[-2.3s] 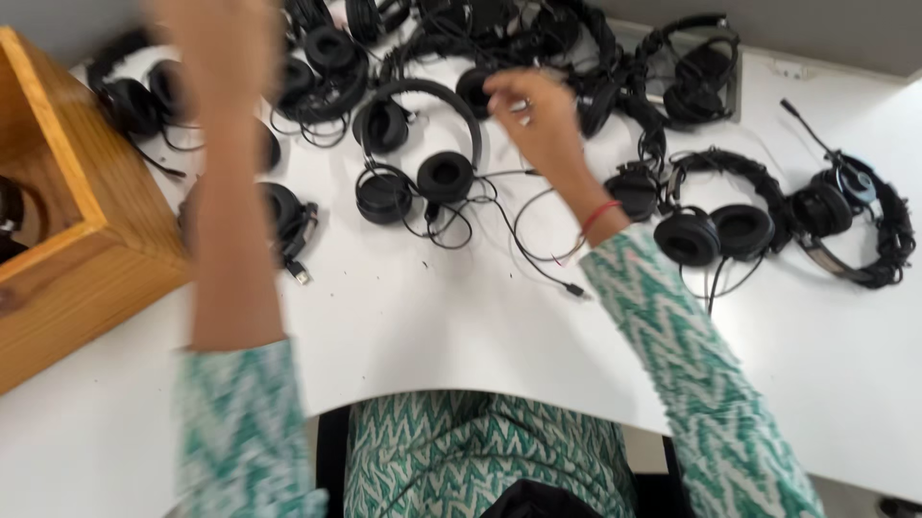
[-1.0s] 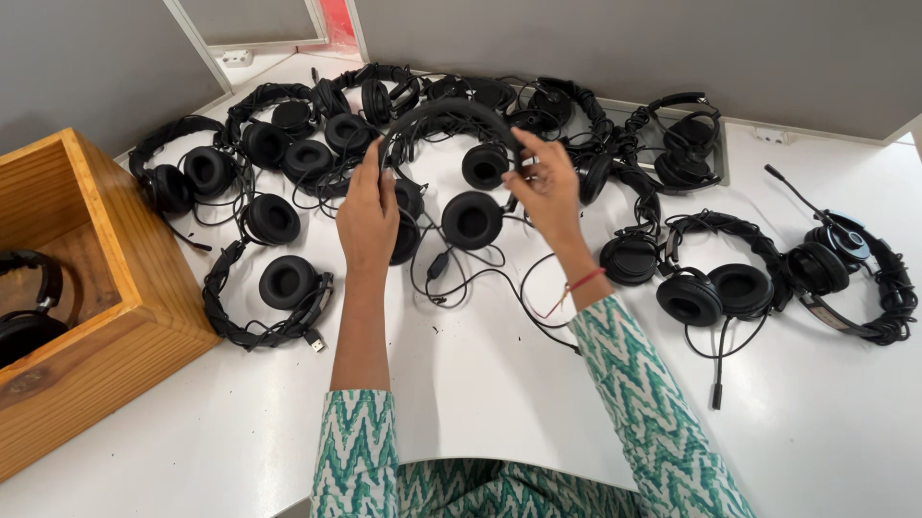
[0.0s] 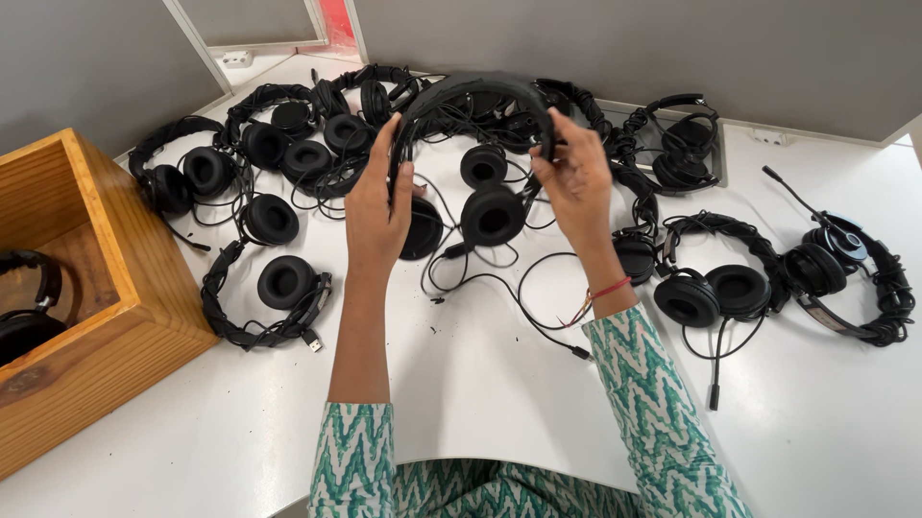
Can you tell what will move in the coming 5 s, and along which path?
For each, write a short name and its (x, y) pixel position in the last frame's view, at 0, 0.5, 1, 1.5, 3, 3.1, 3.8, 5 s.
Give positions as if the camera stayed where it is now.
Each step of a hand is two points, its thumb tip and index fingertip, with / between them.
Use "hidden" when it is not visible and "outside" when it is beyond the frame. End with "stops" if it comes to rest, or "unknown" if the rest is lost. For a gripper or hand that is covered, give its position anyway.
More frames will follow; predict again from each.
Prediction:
black wired headset with microphone and white label: (464, 170) (436, 164) (429, 166) (449, 211) (460, 139) (470, 141) (547, 193) (504, 195)
left hand: (408, 161)/(393, 117) (376, 157)/(365, 123) (379, 148)/(364, 125) (444, 186)/(437, 144) (417, 145)/(402, 100) (430, 145)/(417, 101) (539, 197)/(552, 139) (483, 156)/(505, 144)
right hand: (531, 161)/(552, 111) (479, 250)/(489, 236) (463, 251)/(464, 221) (554, 166)/(533, 179) (552, 260)/(539, 211) (539, 236)/(532, 188) (550, 193)/(532, 188) (506, 290)/(486, 205)

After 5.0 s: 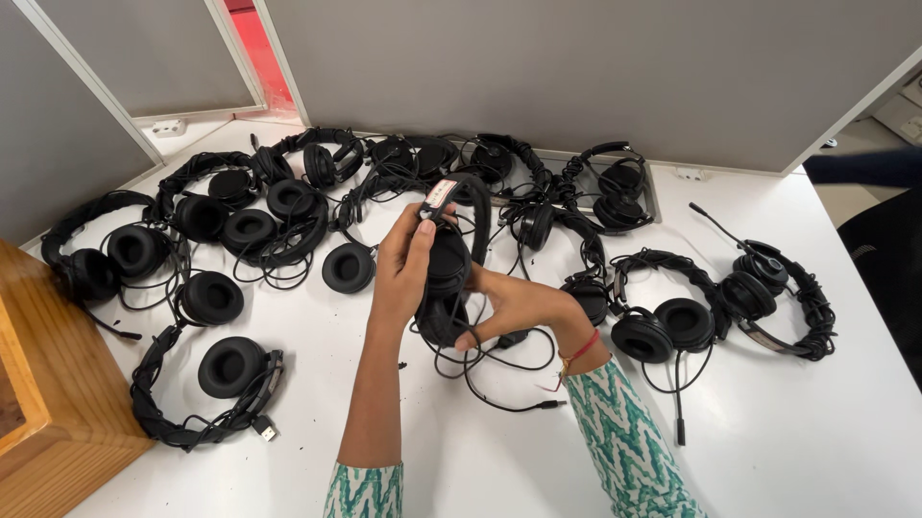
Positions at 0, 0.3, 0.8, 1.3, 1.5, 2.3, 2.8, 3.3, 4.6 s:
black wired headset with microphone and white label: (451, 259) (457, 253) (453, 274) (457, 272) (459, 270) (461, 263) (424, 215) (448, 217) (457, 242)
left hand: (427, 223)/(447, 209) (416, 227)/(442, 207) (444, 233)/(455, 221) (436, 232)/(449, 218) (433, 232)/(442, 214) (447, 234)/(446, 239) (374, 212)/(393, 203) (392, 216)/(402, 207) (374, 252)/(406, 228)
right hand: (463, 349)/(435, 265) (473, 347)/(446, 258) (473, 296)/(461, 229) (483, 249)/(467, 234) (490, 244)/(471, 238) (476, 266)/(461, 249) (469, 273)/(473, 235) (489, 249)/(495, 217) (528, 273)/(534, 237)

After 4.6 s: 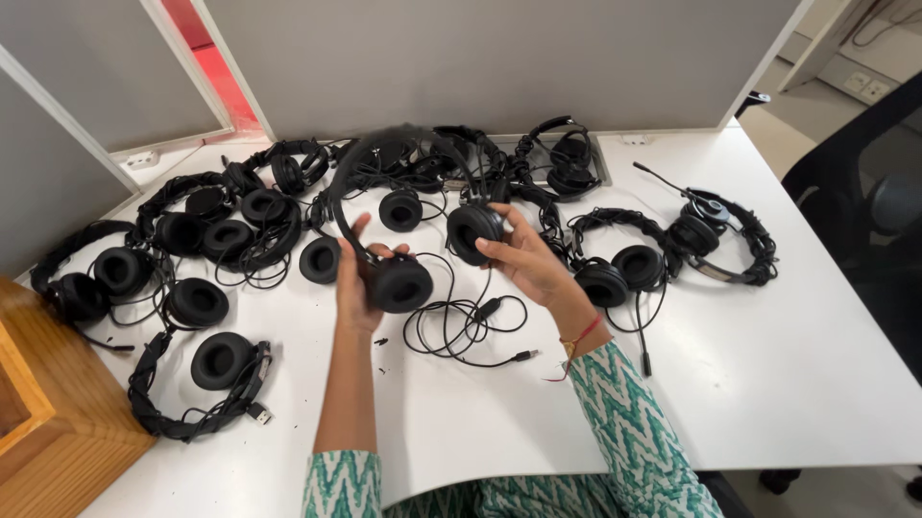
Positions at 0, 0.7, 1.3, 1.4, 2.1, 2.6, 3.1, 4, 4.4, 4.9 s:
black wired headset with microphone and white label: (413, 223) (443, 248) (444, 238) (443, 235) (421, 230) (361, 259) (257, 256) (351, 239) (373, 246) (378, 247)
left hand: (335, 241)/(364, 216) (409, 301)/(438, 251) (422, 274)/(420, 272) (429, 272)/(415, 271) (416, 287)/(383, 246) (348, 245)/(331, 232) (213, 267)/(215, 238) (325, 261)/(342, 244) (335, 275)/(357, 257) (343, 284)/(368, 266)
right hand: (482, 242)/(485, 210) (500, 229)/(491, 215) (496, 246)/(508, 218) (493, 244)/(507, 217) (467, 261)/(488, 225) (502, 284)/(508, 288) (689, 151)/(698, 163) (634, 284)/(627, 245) (487, 291)/(484, 263) (416, 294)/(409, 299)

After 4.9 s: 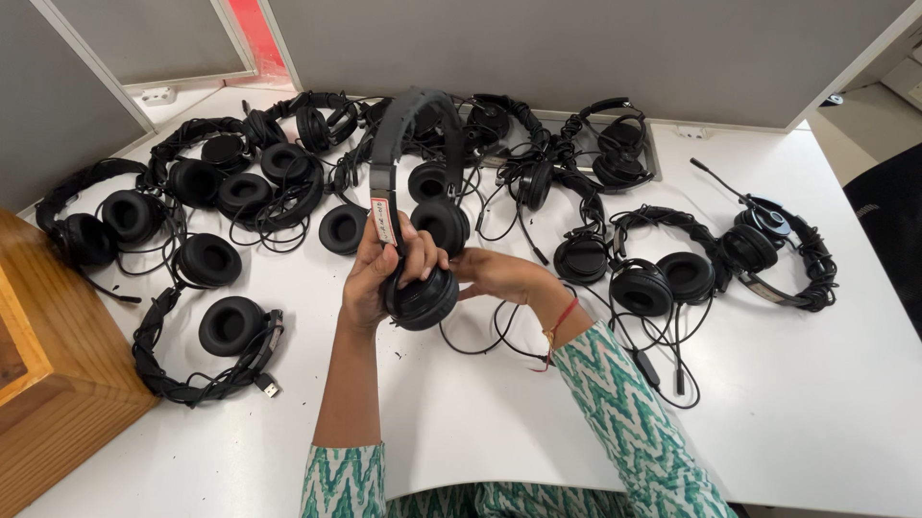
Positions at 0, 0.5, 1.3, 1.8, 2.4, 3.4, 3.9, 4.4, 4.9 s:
black wired headset with microphone and white label: (418, 213) (420, 219) (384, 221) (408, 229) (430, 246) (447, 245) (442, 262) (445, 277) (451, 267)
left hand: (384, 249)/(410, 233) (391, 231)/(411, 232) (292, 205)/(321, 188) (336, 203)/(373, 188) (329, 241)/(336, 264) (362, 251)/(379, 256) (478, 266)/(488, 262) (499, 274)/(495, 281) (413, 218)/(439, 210)
right hand: (448, 265)/(439, 269) (456, 231)/(462, 256) (507, 216)/(507, 223) (537, 263)/(545, 258) (560, 228)/(553, 225) (507, 229)/(520, 220) (500, 245)/(503, 236) (493, 260)/(493, 249) (500, 297)/(485, 253)

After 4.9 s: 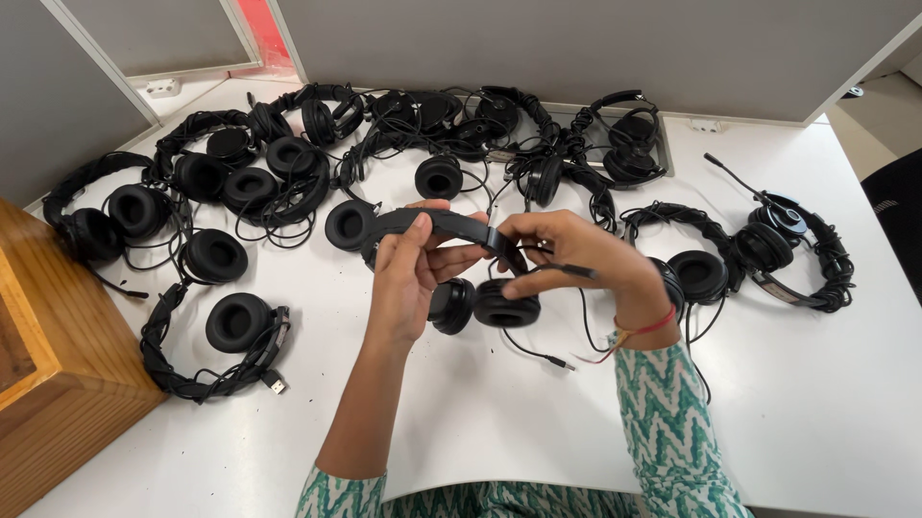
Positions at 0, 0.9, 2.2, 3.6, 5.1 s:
black wired headset with microphone and white label: (458, 266) (448, 251) (451, 268) (442, 248) (492, 275)
left hand: (420, 217)/(446, 208) (371, 198)/(400, 190) (401, 181)/(466, 207) (415, 136)/(468, 156) (500, 221)/(488, 224)
right hand: (509, 297)/(493, 252) (584, 171)/(577, 188) (512, 312)/(515, 305) (465, 276)/(429, 271) (507, 213)/(505, 193)

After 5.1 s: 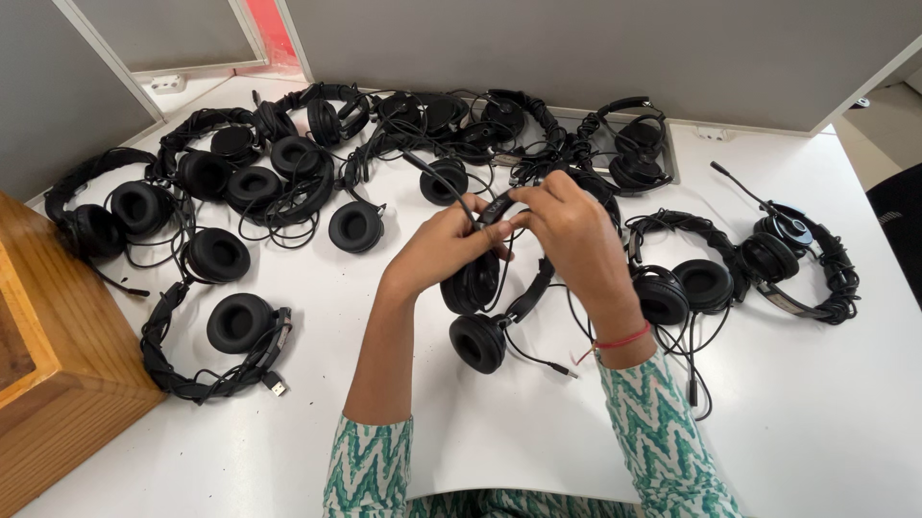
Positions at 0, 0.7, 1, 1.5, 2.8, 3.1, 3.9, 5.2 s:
black wired headset with microphone and white label: (498, 281) (483, 284) (492, 299) (519, 318) (513, 270) (500, 280) (506, 242) (442, 141)
left hand: (508, 226)/(495, 228) (516, 263)/(520, 231) (518, 279)/(504, 273) (519, 277)/(522, 198) (485, 224)/(483, 157) (503, 231)/(505, 183) (501, 211)/(485, 179) (403, 150)/(378, 149)
right hand: (516, 219)/(515, 198) (546, 203)/(528, 198) (532, 204)/(536, 195) (540, 203)/(539, 191) (518, 234)/(507, 225) (522, 251)/(524, 236) (580, 301)/(553, 247) (638, 404)/(601, 348)

